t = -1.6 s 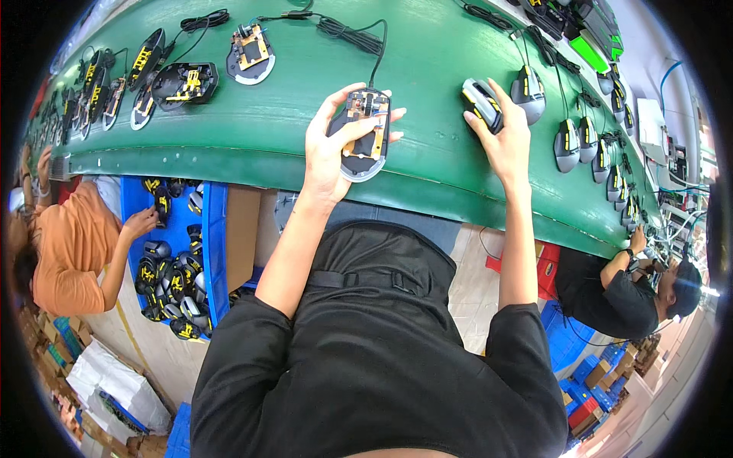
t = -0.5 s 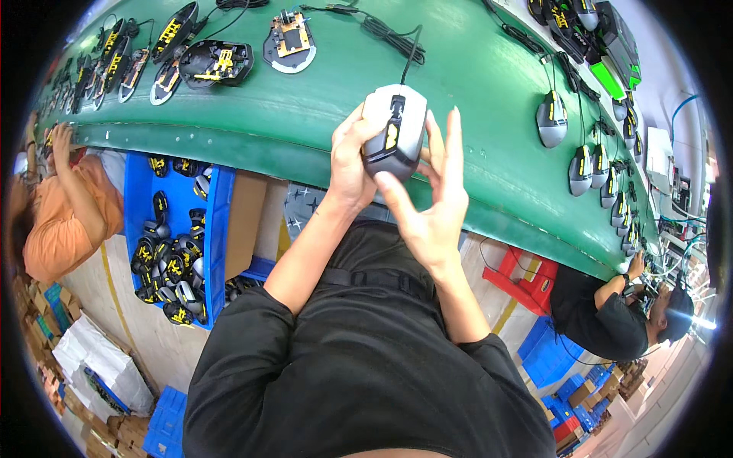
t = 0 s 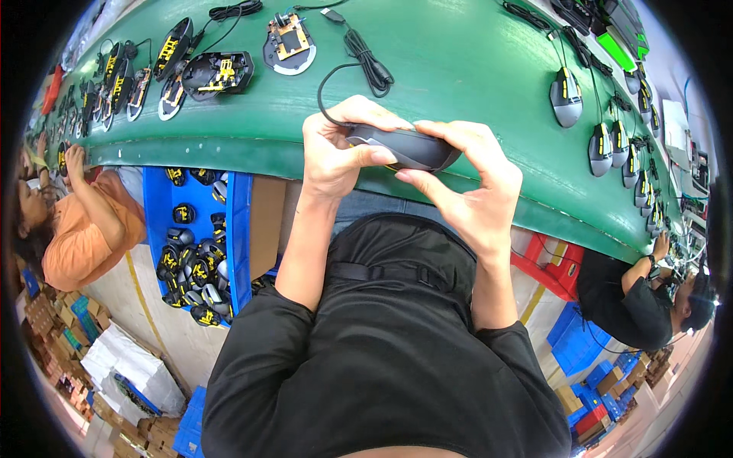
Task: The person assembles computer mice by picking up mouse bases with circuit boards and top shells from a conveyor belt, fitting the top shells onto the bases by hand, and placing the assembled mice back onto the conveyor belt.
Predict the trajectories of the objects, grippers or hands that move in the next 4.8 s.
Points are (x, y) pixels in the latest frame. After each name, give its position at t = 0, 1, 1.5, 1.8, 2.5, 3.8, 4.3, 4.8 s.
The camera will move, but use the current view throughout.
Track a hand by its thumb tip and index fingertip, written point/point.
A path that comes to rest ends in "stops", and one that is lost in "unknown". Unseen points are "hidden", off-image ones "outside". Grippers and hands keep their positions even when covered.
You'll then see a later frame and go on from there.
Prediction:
grey and black mouse top shell with yellow buttons: (403, 149) (524, 84) (525, 95) stops
wired mouse base with circuit board: (289, 45) (291, 42) (332, 88) (348, 129) (342, 137) (334, 145) (333, 149) (322, 133)
left hand: (392, 160)/(390, 126) (319, 53)/(279, 34) (353, 77)/(310, 46) (374, 127)/(351, 85) (334, 111)/(362, 95) (314, 106)/(356, 107) (321, 102)/(363, 114) (303, 96)/(348, 93)
right hand: (410, 173)/(428, 124) (501, 82)/(525, 72) (390, 110)/(399, 92) (382, 114)/(386, 101) (378, 127)/(373, 98) (349, 94)/(351, 95) (360, 101)/(362, 102) (379, 81)/(375, 84)

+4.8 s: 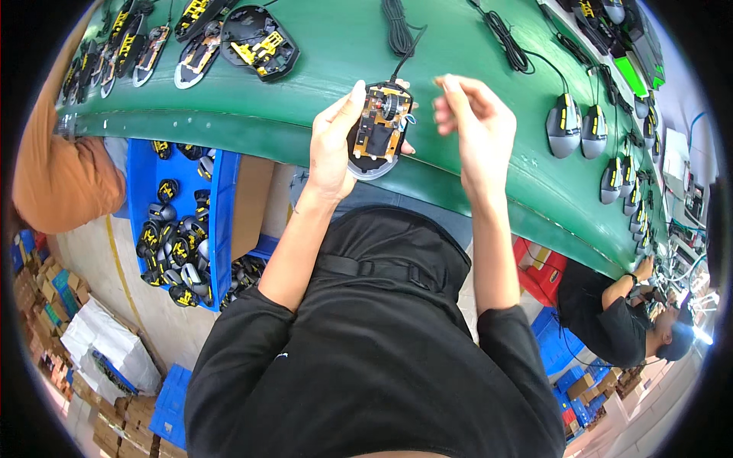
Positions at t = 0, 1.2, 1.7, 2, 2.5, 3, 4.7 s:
wired mouse base with circuit board: (379, 129) (356, 121) (359, 113) (366, 135) (371, 118) (386, 116) (390, 118)
grey and black mouse top shell with yellow buttons: (260, 44) (260, 44) (260, 44) (258, 41) (439, 35) (475, 87) (387, 133)
left hand: (357, 84)/(401, 89) (327, 82)/(368, 78) (327, 77)/(370, 81) (342, 86)/(366, 81) (350, 79)/(386, 80) (361, 78)/(403, 72) (345, 135)/(360, 95)
right hand: (440, 86)/(431, 86) (368, 138)/(369, 129) (358, 189)/(335, 169) (267, 51)/(298, 9) (451, 74)/(507, 7) (463, 104)/(487, 58) (384, 165)/(421, 117)

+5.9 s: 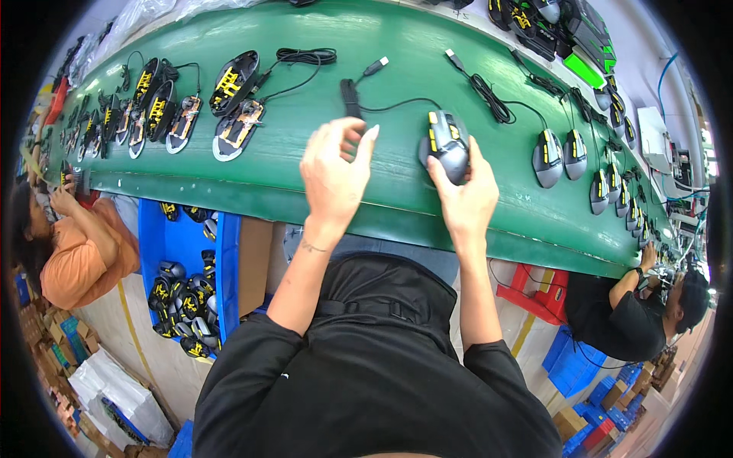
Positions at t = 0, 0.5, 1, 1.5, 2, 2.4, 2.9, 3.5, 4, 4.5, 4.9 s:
grey and black mouse top shell with yellow buttons: (447, 145) (467, 127) (475, 121) stops
wired mouse base with circuit board: (237, 129) (237, 129) (237, 129) (246, 146) (308, 186) (323, 200) (325, 207) (324, 206) (330, 202) (322, 205) (312, 186)
grey and black mouse top shell with yellow buttons: (234, 82) (234, 82) (234, 82) (352, 72) (400, 146) stops
left hand: (380, 139)/(358, 119) (433, 84)/(418, 67) (244, 140)/(211, 130) (278, 142)/(251, 129) (339, 182)/(338, 151) (315, 171)/(345, 167) (315, 178)/(346, 180) (316, 173)/(350, 182) (323, 174)/(351, 182) (308, 170)/(347, 175) (300, 156)/(338, 143)
right hand: (431, 164)/(469, 143) (449, 136)/(496, 123) (338, 103)/(335, 72) (391, 58)/(382, 55) (409, 127)/(414, 119) (350, 158)/(354, 148) (347, 162)/(353, 152) (351, 163)/(356, 155) (353, 163)/(357, 158) (346, 165)/(347, 151) (359, 162)/(365, 164)

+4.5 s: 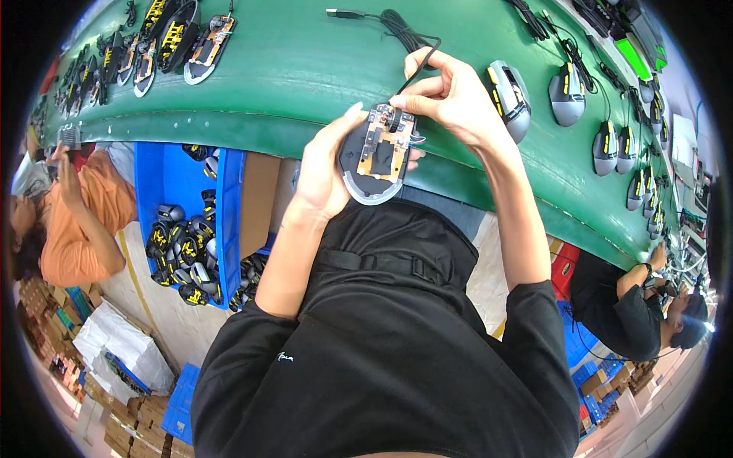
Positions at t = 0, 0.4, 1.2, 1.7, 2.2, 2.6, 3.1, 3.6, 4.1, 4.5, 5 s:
wired mouse base with circuit board: (379, 153) (372, 127) (375, 107) (364, 108) (358, 105) (366, 104) (376, 110) (363, 116) (367, 112) (360, 117) (364, 111)
grey and black mouse top shell with yellow buttons: (508, 101) (508, 101) (508, 101) (489, 100) (366, 99) (373, 96) (375, 100) (363, 109) (367, 105) (365, 108) (363, 99)
left hand: (349, 102)/(396, 114) (341, 84)/(389, 74) (344, 81)/(379, 66) (337, 71)/(379, 56) (331, 70)/(375, 51) (347, 74)/(376, 50) (356, 86)/(377, 55) (343, 82)/(374, 60) (388, 89)/(377, 61) (343, 82)/(373, 60) (370, 102)/(374, 66)
right hand: (397, 102)/(399, 85) (419, 102)/(420, 104) (382, 137)/(362, 115) (475, 107)/(504, 77) (367, 130)/(390, 72) (382, 134)/(400, 74) (390, 136)/(409, 72) (378, 142)/(401, 74) (376, 154)/(399, 85) (374, 151)/(393, 79) (380, 142)/(431, 83)

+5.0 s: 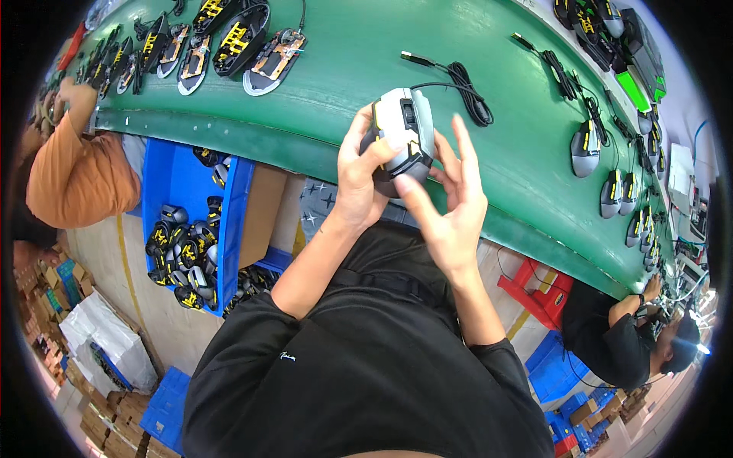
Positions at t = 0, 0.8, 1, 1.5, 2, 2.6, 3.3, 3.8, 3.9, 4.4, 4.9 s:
wired mouse base with circuit board: (392, 147) (417, 132) (418, 137) hidden hidden hidden hidden hidden hidden hidden hidden
grey and black mouse top shell with yellow buttons: (400, 140) (415, 151) (417, 159) (429, 160) (425, 161) (425, 169) (419, 146) (412, 160) (409, 159) (421, 165) (416, 168)
left hand: (398, 137)/(402, 99) (413, 157)/(416, 120) (422, 154)/(421, 125) (443, 160)/(434, 135) (437, 159)/(430, 133) (442, 170)/(439, 142) (418, 136)/(419, 111) (394, 121)/(403, 115) (388, 126)/(392, 115) (398, 132)/(403, 126) (403, 178)/(411, 137)
right hand: (403, 178)/(455, 123) (422, 176)/(440, 137) (438, 167)/(455, 128) (453, 128)/(448, 122) (444, 172)/(453, 138) (454, 149)/(454, 138) (411, 189)/(438, 136) (407, 197)/(428, 150) (405, 196)/(426, 151) (421, 197)/(442, 155) (419, 200)/(438, 159)

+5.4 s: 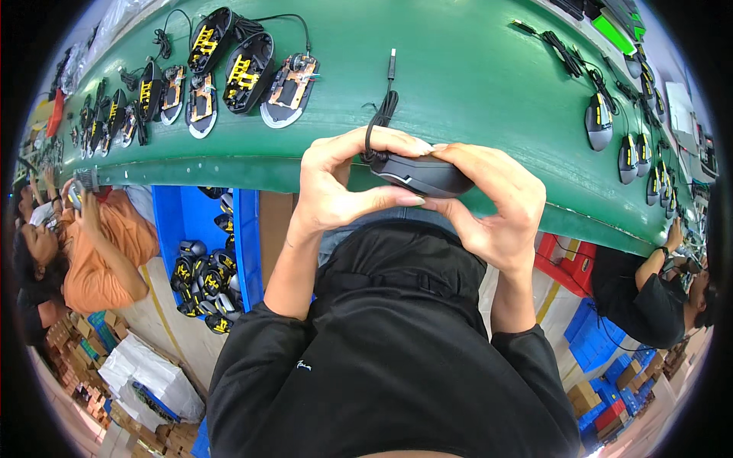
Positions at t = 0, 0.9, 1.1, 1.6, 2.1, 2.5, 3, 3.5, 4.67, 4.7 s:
wired mouse base with circuit board: hidden hidden hidden hidden hidden hidden (394, 135) (381, 162) (364, 189) (364, 189)
grey and black mouse top shell with yellow buttons: (421, 174) (428, 178) (429, 179) (418, 180) (402, 143) (412, 136) (424, 134) (486, 120) hidden hidden
left hand: (409, 202)/(413, 154) (428, 185)/(422, 147) (434, 174)/(432, 146) (393, 127)/(401, 136) (355, 109)/(408, 81) (360, 99)/(402, 73) (358, 88)/(401, 69) (343, 102)/(408, 101) (347, 120)/(398, 145) (348, 121)/(397, 146)
right hand: (440, 194)/(444, 154) (440, 216)/(452, 157) (440, 217)/(456, 158) (434, 220)/(448, 160) (412, 180)/(442, 135) (391, 169)/(442, 127) (414, 153)/(463, 110) (470, 85)/(485, 57) (407, 122)/(385, 119) (407, 121)/(388, 117)

